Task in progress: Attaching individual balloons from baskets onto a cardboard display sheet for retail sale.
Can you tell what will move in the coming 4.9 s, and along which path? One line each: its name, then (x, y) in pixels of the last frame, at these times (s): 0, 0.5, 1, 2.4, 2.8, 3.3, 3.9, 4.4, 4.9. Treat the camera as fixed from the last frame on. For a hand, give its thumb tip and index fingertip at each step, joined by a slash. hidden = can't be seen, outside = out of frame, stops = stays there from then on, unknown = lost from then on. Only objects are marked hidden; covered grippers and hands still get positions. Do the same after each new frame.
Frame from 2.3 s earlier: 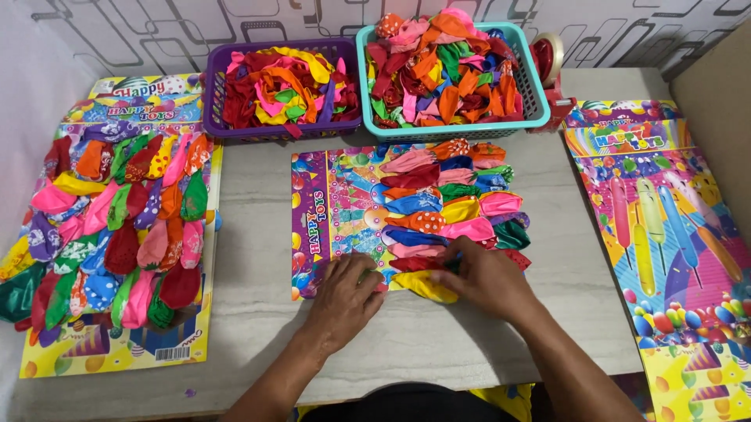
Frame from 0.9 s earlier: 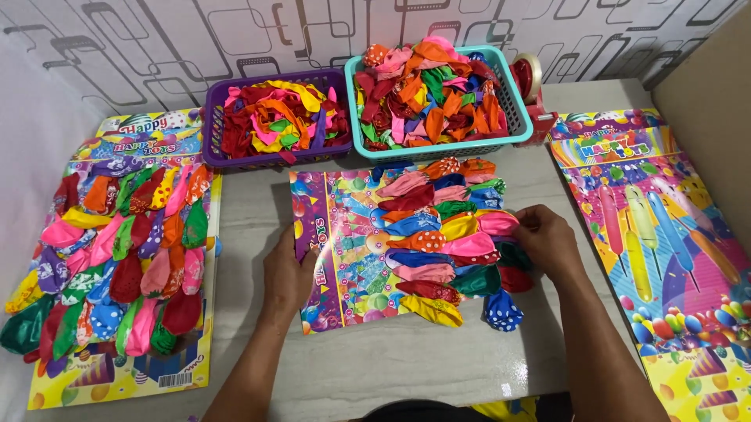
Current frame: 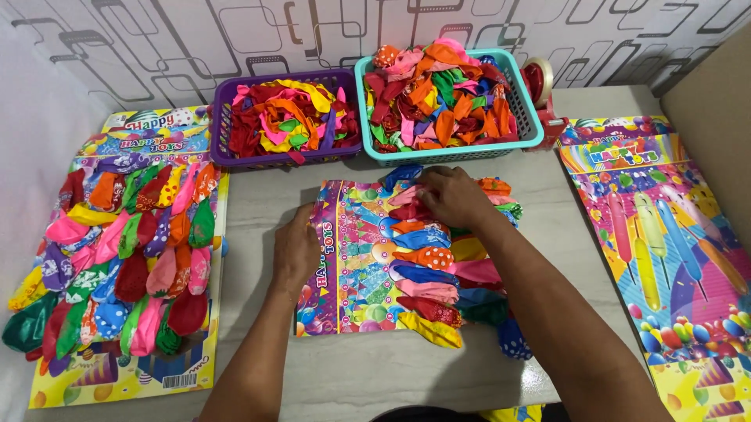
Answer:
Happy Toys cardboard sheet partly filled with balloons: (406, 256) (407, 257) (406, 255) (410, 254) (411, 251) (412, 252) (417, 266) stops
yellow balloon: (432, 331) (432, 331) (432, 331) (432, 331) (443, 295) (468, 336) stops
shiny dark blue balloon: (400, 177) (399, 181) (401, 179) (411, 177) (411, 177) (405, 176) (421, 197) (428, 192) (428, 192)
left hand: (313, 235)/(326, 210) (312, 236)/(323, 212) (311, 235)/(316, 213) (310, 233)/(310, 213) (309, 236)/(313, 213) (310, 241)/(316, 218) (316, 242)/(329, 229) (385, 245)/(377, 205) (384, 251)/(374, 217)
right hand: (422, 191)/(418, 182) (420, 188)/(400, 163) (430, 197)/(412, 178) (437, 326)/(432, 295) (442, 286)/(433, 276) (415, 219)/(409, 190) (436, 224)/(428, 209) (426, 238)/(417, 204) (450, 151)/(443, 129)

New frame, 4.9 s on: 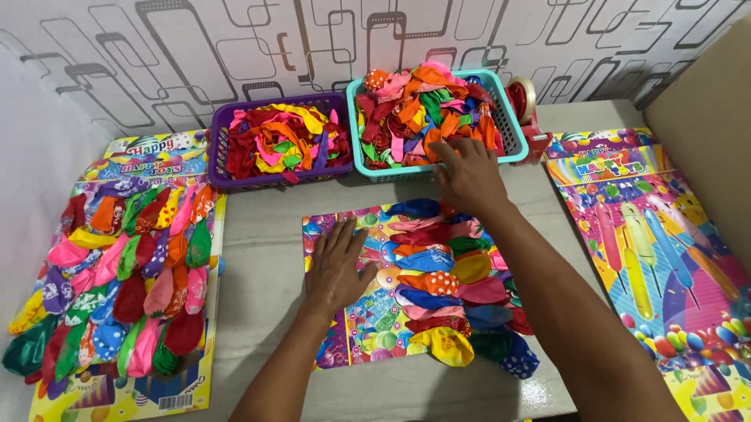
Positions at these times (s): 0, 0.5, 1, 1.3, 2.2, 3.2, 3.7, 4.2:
orange balloon: (433, 143) (420, 159) (385, 226) (397, 243) (372, 221) hidden hidden hidden
left hand: (376, 266)/(366, 232) (367, 252)/(362, 234) (383, 244)/(381, 231) (382, 254)/(386, 248) (338, 222)/(344, 204) (341, 211)/(352, 207) (341, 213)/(351, 211) (342, 217)/(350, 215)
right hand: (437, 167)/(430, 146) (443, 177)/(426, 152) (417, 237)/(397, 210) (391, 262)/(399, 250) (374, 225)/(366, 214) (355, 223)/(351, 221) (357, 226)/(351, 221) (357, 225)/(357, 222)

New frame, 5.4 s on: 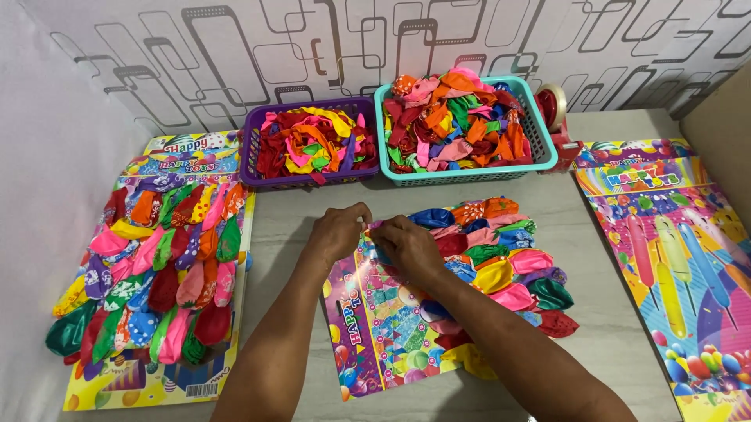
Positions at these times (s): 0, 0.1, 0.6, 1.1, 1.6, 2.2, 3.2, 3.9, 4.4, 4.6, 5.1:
orange balloon: hidden hidden hidden (370, 233) (390, 223) (401, 218) stops
light pink balloon: (455, 149) (455, 149) (455, 149) (455, 149) (455, 149) (455, 149) (455, 149) (455, 149) (449, 153) (443, 154) (436, 193)
left hand: (355, 224)/(366, 228) (356, 224)/(367, 227) (349, 231)/(370, 236) (355, 233)/(363, 232) (364, 221)/(368, 214) (361, 221)/(361, 215) (354, 226)/(352, 211) (381, 258)/(372, 226) (382, 234)/(369, 212) (372, 229)/(359, 212) (383, 221)/(388, 191)
right hand: (379, 238)/(373, 237) (379, 239)/(373, 237) (379, 242)/(369, 242) (378, 240)/(374, 217) (394, 236)/(391, 211) (414, 232)/(421, 217) (436, 211)/(436, 206) (445, 212)/(438, 204) (453, 166)/(450, 167) (458, 163)/(451, 154) (444, 186)/(439, 172)

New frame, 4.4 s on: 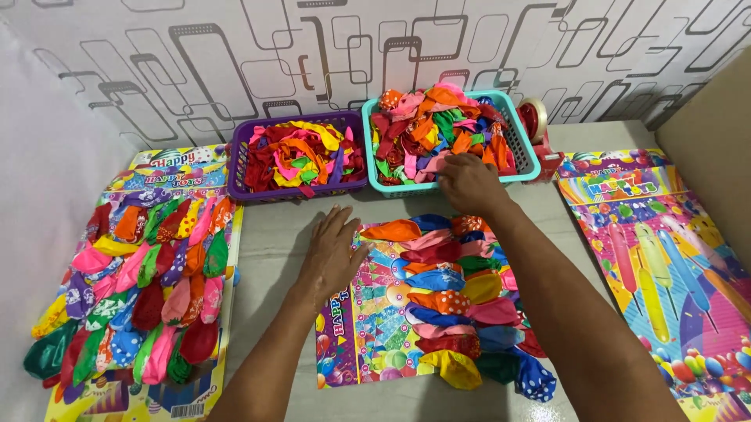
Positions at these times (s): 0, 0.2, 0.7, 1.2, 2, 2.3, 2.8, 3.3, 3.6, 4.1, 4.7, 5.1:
light pink balloon: (437, 163) (430, 164) (423, 203) (410, 239) (384, 245) hidden hidden hidden hidden hidden hidden hidden
left hand: (372, 244)/(358, 222) (361, 240)/(348, 223) (372, 231)/(376, 201) (385, 243)/(387, 234) (341, 239)/(327, 226) (332, 231)/(309, 216) (347, 248)/(348, 234) stops
right hand: (440, 176)/(438, 177) (446, 173)/(439, 164) (431, 196)/(427, 183) (429, 236)/(419, 225) (396, 249)/(390, 246) (384, 250)/(378, 239) (375, 242)/(371, 237) (369, 241)/(370, 242) (373, 241)/(373, 245) (373, 246)/(372, 239) (371, 246)/(369, 245) (373, 246)/(370, 245)

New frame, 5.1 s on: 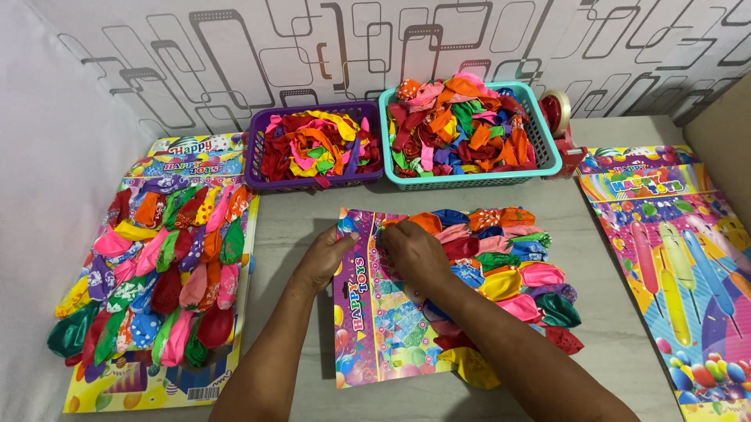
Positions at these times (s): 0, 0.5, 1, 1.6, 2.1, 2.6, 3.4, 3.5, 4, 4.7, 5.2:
medium blue balloon: (441, 156) (441, 156) (441, 156) (441, 156) (441, 156) (441, 156) (480, 147) (501, 157) (491, 223) hidden hidden
left hand: (358, 239)/(366, 230) (356, 239)/(363, 229) (360, 240)/(364, 224) (356, 246)/(353, 234) (390, 262)/(391, 230) (386, 237)/(385, 211) (380, 223)/(380, 199) (376, 225)/(372, 205) (335, 243)/(333, 239) (356, 257)/(358, 242) (353, 259)/(359, 241)
right hand: (387, 240)/(384, 239) (386, 235)/(389, 236) (395, 242)/(381, 233) (428, 236)/(423, 219) (427, 235)/(426, 220) (462, 168)/(456, 158) (511, 141)/(493, 125) (539, 136)/(512, 127) (482, 181)/(492, 180) (385, 254)/(382, 249) (385, 249)/(383, 247)

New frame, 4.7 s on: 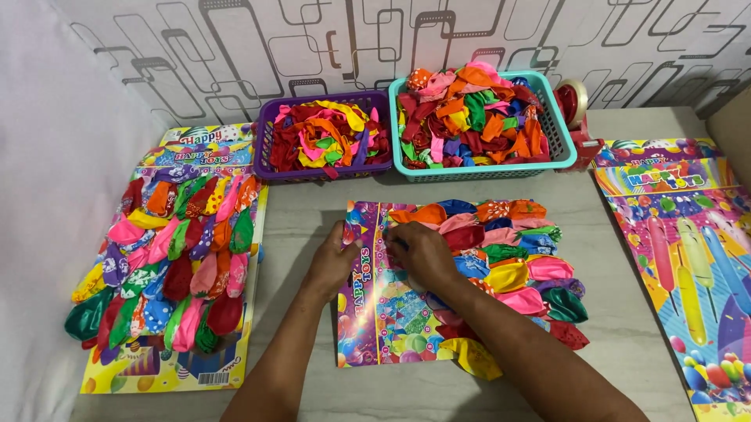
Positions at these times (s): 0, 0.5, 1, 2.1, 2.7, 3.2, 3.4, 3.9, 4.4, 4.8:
left hand: (362, 247)/(365, 232) (359, 249)/(366, 231) (367, 246)/(372, 228) (363, 246)/(371, 229) (358, 244)/(349, 235) (351, 252)/(333, 233) (352, 249)/(333, 223) (406, 247)/(399, 233) (403, 223)/(393, 201) (396, 211)/(386, 192)
right hand: (391, 245)/(389, 240) (392, 240)/(390, 238) (394, 240)/(392, 235) (392, 244)/(388, 241) (416, 249)/(418, 237) (426, 238)/(434, 232) (432, 229)/(435, 222) (461, 211)/(460, 206) (473, 158)/(468, 158) (489, 140)/(475, 142)

